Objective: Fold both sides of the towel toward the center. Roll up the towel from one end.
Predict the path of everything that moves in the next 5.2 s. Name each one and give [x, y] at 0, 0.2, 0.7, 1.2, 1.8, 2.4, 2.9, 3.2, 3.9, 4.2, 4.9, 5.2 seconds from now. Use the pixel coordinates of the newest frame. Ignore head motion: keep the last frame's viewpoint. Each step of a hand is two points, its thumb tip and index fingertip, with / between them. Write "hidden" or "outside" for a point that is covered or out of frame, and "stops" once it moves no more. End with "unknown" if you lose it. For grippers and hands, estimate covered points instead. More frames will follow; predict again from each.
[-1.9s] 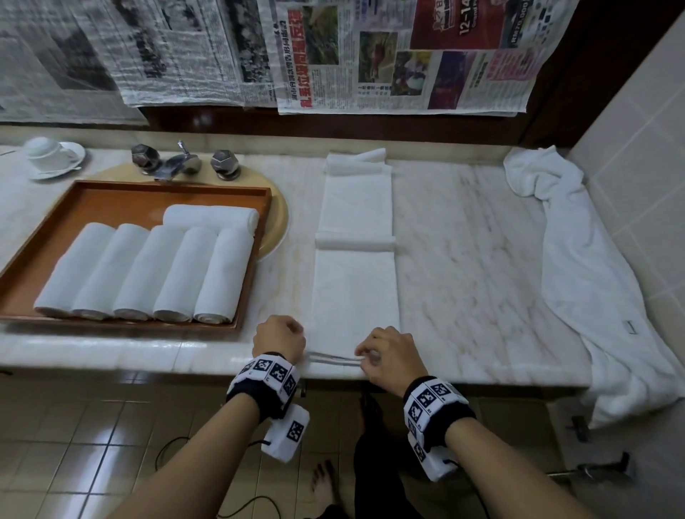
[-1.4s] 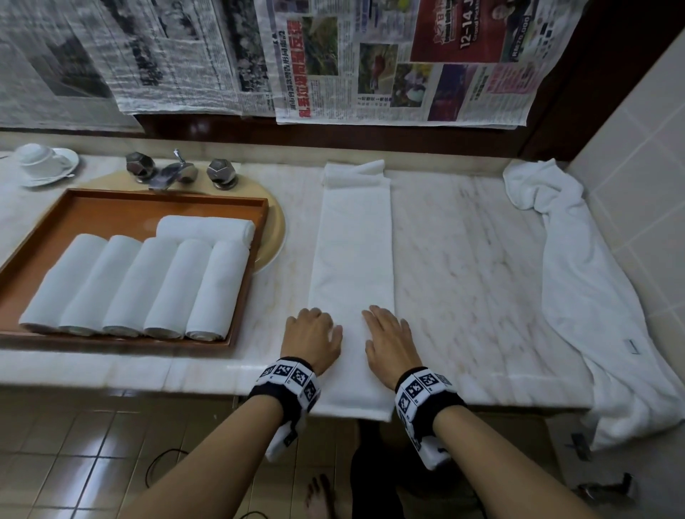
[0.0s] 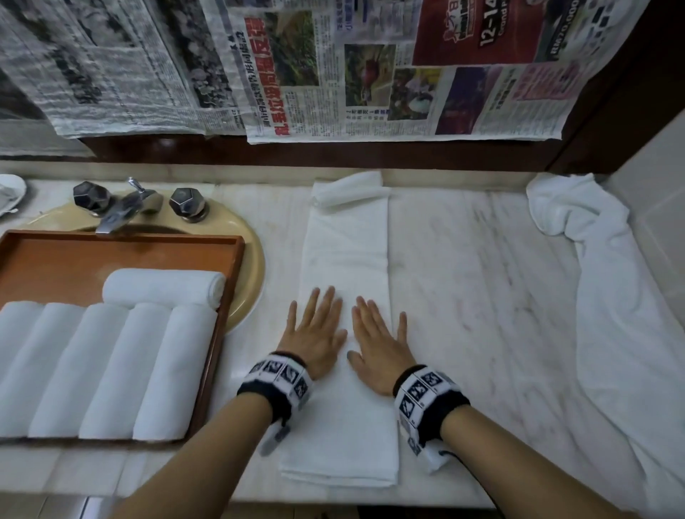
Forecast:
white hand towel: [346, 316] [346, 323] [346, 323] [345, 331] [345, 326] stops
left hand: [339, 327]/[332, 294] [304, 354]/[288, 324] [322, 463]/[319, 409] [305, 483]/[306, 465] [293, 457]/[294, 452] [290, 460]/[303, 453] [303, 460]/[303, 445] [300, 452]/[302, 435] [299, 442]/[309, 440] [310, 449]/[307, 439] [307, 431]/[309, 428] [307, 435]/[312, 434]
right hand: [354, 349]/[361, 306] [380, 364]/[402, 329] [354, 459]/[368, 405] [371, 491]/[371, 470] [395, 468]/[390, 467] [384, 466]/[381, 463] [383, 461]/[378, 451] [390, 455]/[379, 450] [389, 472]/[379, 468] [379, 456]/[376, 445] [388, 441]/[380, 440] [380, 456]/[377, 456]

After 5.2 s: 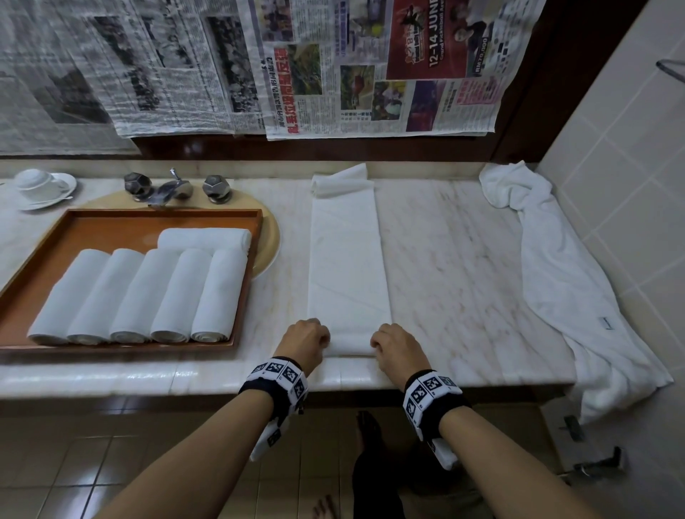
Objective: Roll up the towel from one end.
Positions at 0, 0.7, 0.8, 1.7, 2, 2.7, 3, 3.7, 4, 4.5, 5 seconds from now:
left hand: [323, 338]/[326, 341] [329, 346]/[328, 336] [329, 344]/[326, 338] [326, 369]/[325, 357] [335, 341]/[338, 333] [343, 363]/[344, 352] [328, 366]/[342, 354] [337, 334]/[347, 329] [335, 373]/[350, 343] [345, 351]/[351, 331] [337, 334]/[350, 325]
right hand: [379, 352]/[377, 351] [382, 348]/[376, 344] [382, 348]/[381, 345] [382, 345]/[369, 337] [377, 345]/[370, 343] [371, 348]/[358, 333] [367, 363]/[358, 346] [365, 377]/[357, 342] [369, 347]/[353, 331] [370, 351]/[356, 335] [368, 372]/[358, 335]

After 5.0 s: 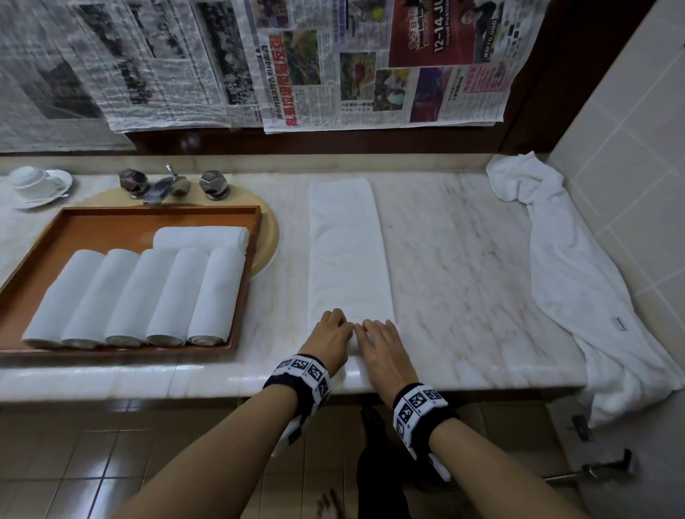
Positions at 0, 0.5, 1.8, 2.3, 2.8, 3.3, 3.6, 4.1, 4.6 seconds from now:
white hand towel: [350, 280] [349, 290] [348, 294] [350, 297] [351, 301] [352, 302] [352, 307] [355, 311] [356, 310]
left hand: [338, 336]/[351, 326] [341, 377]/[352, 345] [336, 353]/[351, 331] [337, 354]/[352, 332] [338, 370]/[353, 335] [336, 363]/[351, 329] [332, 358]/[349, 332] [337, 365]/[354, 335] [343, 357]/[356, 328]
right hand: [370, 375]/[360, 336] [371, 373]/[360, 340] [377, 359]/[362, 332] [378, 350]/[364, 325] [367, 331]/[356, 316] [375, 338]/[359, 324] [375, 351]/[364, 326] [373, 343]/[365, 319] [368, 314]/[361, 310]

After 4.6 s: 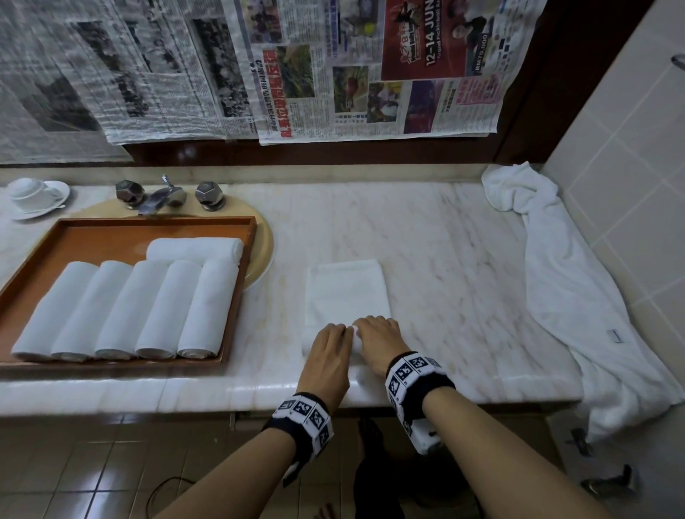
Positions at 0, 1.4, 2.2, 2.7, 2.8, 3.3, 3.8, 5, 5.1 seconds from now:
white hand towel: [349, 322] [349, 291] [352, 264] [311, 233] [262, 215] [55, 228] [100, 250] [78, 245] [78, 245]
left hand: [334, 370]/[348, 341] [329, 334]/[339, 298] [346, 299]/[336, 264] [306, 264]/[305, 237] [276, 251]/[274, 221] [88, 253]/[98, 234] [125, 262]/[131, 256] [141, 228]/[160, 225] [189, 221]/[207, 215]
right hand: [361, 326]/[354, 321] [363, 328]/[357, 289] [352, 293]/[359, 259] [312, 267]/[322, 243] [272, 252]/[287, 227] [165, 260]/[185, 231] [171, 265]/[188, 237] [187, 251]/[201, 239] [223, 244]/[230, 234]

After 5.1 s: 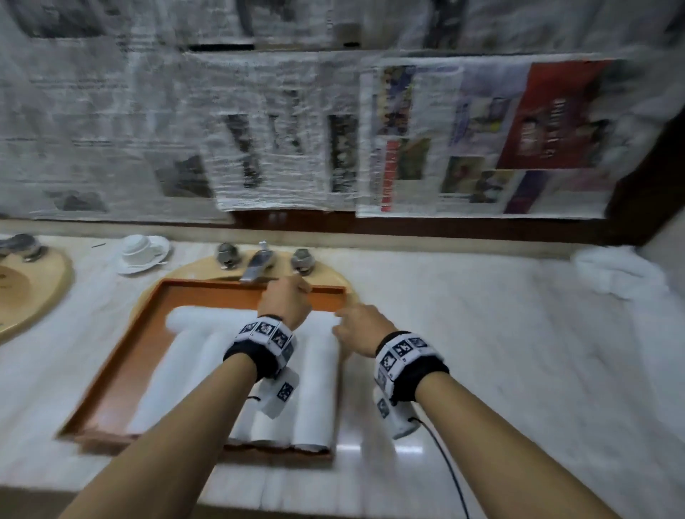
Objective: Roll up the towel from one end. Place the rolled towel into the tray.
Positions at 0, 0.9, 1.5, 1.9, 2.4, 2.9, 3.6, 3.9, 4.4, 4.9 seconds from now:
white hand towel with label: [648, 321] outside outside outside outside outside outside [603, 307] [515, 412] [498, 400]
left hand: [314, 301]/[329, 295] outside outside outside outside unknown
right hand: [347, 328]/[347, 314] outside outside outside outside unknown

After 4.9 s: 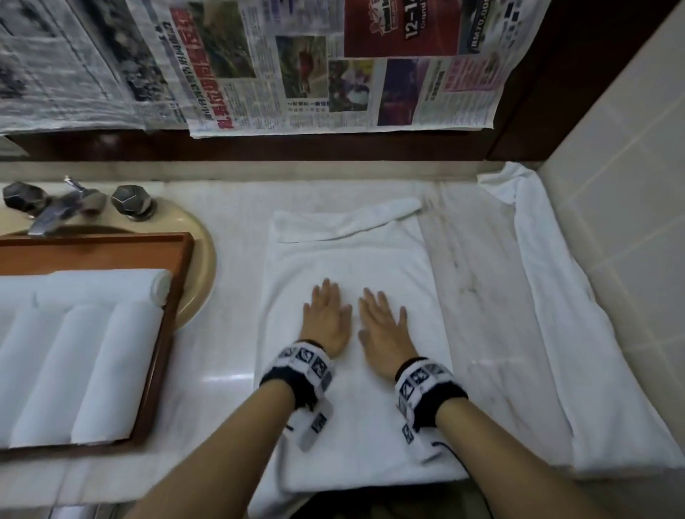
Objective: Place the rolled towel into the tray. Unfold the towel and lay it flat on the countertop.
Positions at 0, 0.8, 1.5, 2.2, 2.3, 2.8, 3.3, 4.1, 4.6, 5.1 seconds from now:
white hand towel with label: [353, 348] [354, 342] [354, 342] [354, 342] [354, 342] [354, 342] [354, 342] [344, 287] stops
left hand: [349, 307]/[335, 285] [343, 386]/[324, 352] [273, 407]/[249, 378] [346, 349]/[335, 323] [309, 337]/[288, 318] [327, 294]/[311, 273] [340, 275]/[326, 267] [322, 221]/[314, 202] [308, 211]/[301, 194] [329, 234]/[321, 216]
right hand: [363, 327]/[364, 295] [378, 397]/[383, 357] [412, 396]/[426, 362] [393, 360]/[388, 326] [422, 342]/[434, 314] [390, 305]/[401, 277] [371, 279]/[371, 259] [352, 227]/[354, 204] [362, 216]/[371, 196] [350, 240]/[357, 217]

